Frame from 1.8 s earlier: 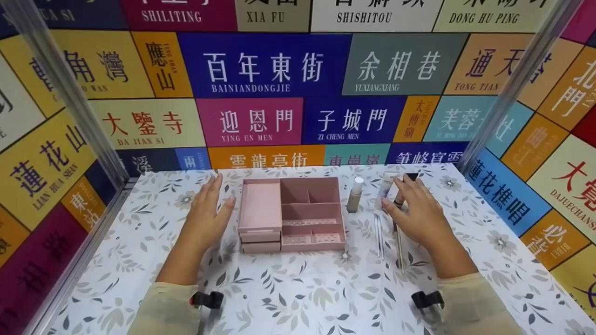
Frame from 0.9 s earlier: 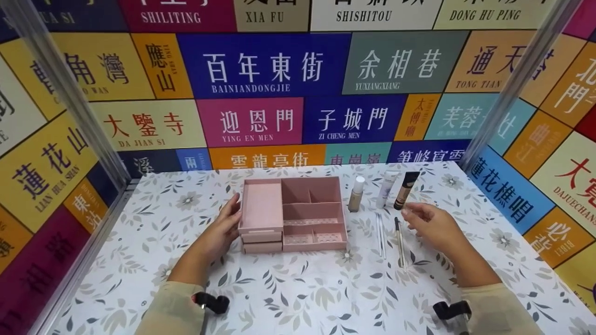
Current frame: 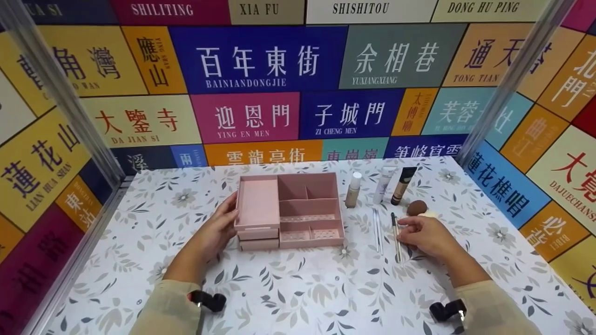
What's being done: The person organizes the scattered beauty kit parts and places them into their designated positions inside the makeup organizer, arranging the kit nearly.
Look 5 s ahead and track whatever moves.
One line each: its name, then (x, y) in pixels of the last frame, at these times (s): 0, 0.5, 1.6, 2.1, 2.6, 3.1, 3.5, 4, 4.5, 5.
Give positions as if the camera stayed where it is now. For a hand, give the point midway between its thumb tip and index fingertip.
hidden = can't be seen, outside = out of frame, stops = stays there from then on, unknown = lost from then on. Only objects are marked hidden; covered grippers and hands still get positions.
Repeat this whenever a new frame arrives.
slim pale pink makeup brush: (399, 239) (399, 239) (405, 243) (402, 230) (382, 219) (346, 209) (318, 196) (287, 191) (257, 190) (245, 195)
right hand: (402, 226) (402, 228) (407, 235) (404, 217) (387, 206) (352, 194) (322, 184) (293, 178) (264, 176) (251, 183)

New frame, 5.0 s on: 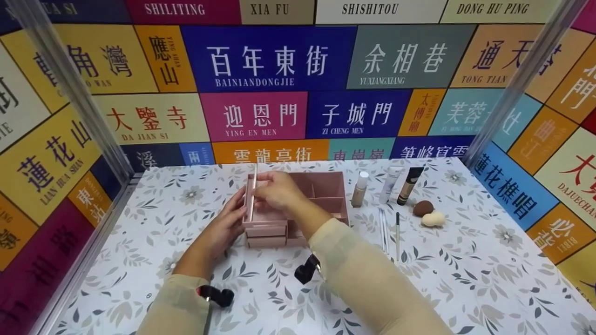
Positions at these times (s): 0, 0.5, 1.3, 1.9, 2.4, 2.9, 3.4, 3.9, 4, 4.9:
right hand: (259, 181) (258, 186) (262, 176) (312, 189) (359, 189) (396, 197) (403, 203) (402, 213) (402, 216) (404, 225)

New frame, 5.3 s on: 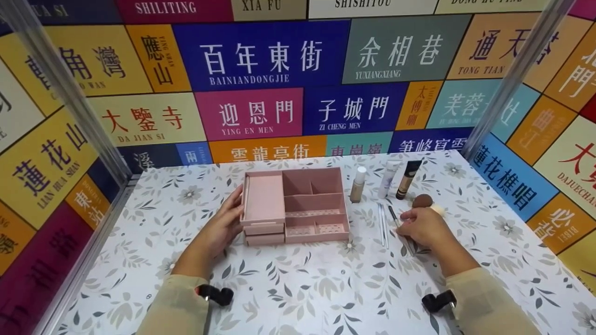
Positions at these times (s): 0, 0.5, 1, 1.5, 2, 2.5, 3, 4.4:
cream makeup brush with dark tip: (399, 229) (396, 219) (369, 208) (333, 201) (294, 192) (268, 187) (260, 190) (249, 198)
right hand: (403, 220) (399, 206) (374, 195) (338, 189) (299, 180) (272, 175) (265, 178) (288, 184)

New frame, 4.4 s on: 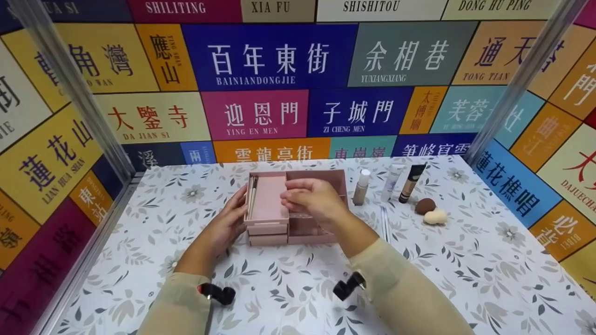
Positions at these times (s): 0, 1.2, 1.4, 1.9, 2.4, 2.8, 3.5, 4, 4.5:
white cosmetic pencil: (386, 227) (386, 227) (386, 227) (386, 227) (386, 227) (389, 228) (395, 229) stops
right hand: (292, 185) (387, 199) (391, 202) (393, 209) (392, 217) (393, 218) (396, 221) (400, 222) (401, 223)

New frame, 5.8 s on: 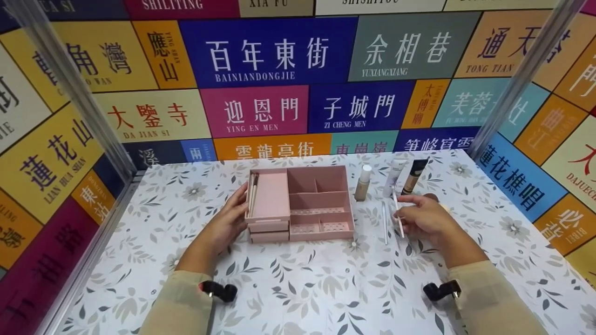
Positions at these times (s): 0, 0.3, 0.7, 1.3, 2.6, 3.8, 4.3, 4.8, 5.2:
white cosmetic pencil: (399, 215) (389, 209) (366, 201) (303, 186) (260, 193) (266, 194) stops
right hand: (401, 202) (392, 193) (369, 186) (307, 175) (271, 179) (335, 187) (381, 191) (393, 198) (391, 209)

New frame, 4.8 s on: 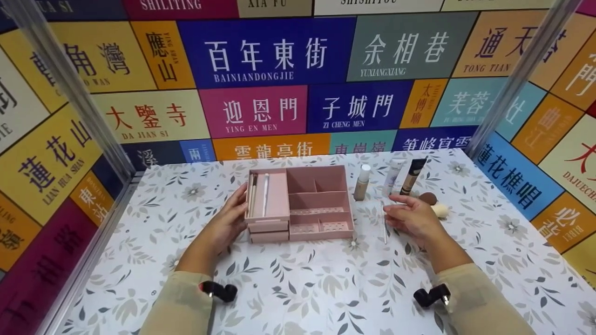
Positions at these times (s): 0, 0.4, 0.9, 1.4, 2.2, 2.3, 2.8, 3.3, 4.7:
white cosmetic pencil: (385, 222) (384, 223) (386, 222) (390, 220) (386, 215) (386, 214) (369, 203) (320, 189) (273, 194)
right hand: (392, 198) (390, 208) (390, 212) (392, 209) (390, 203) (391, 203) (372, 190) (323, 177) (283, 176)

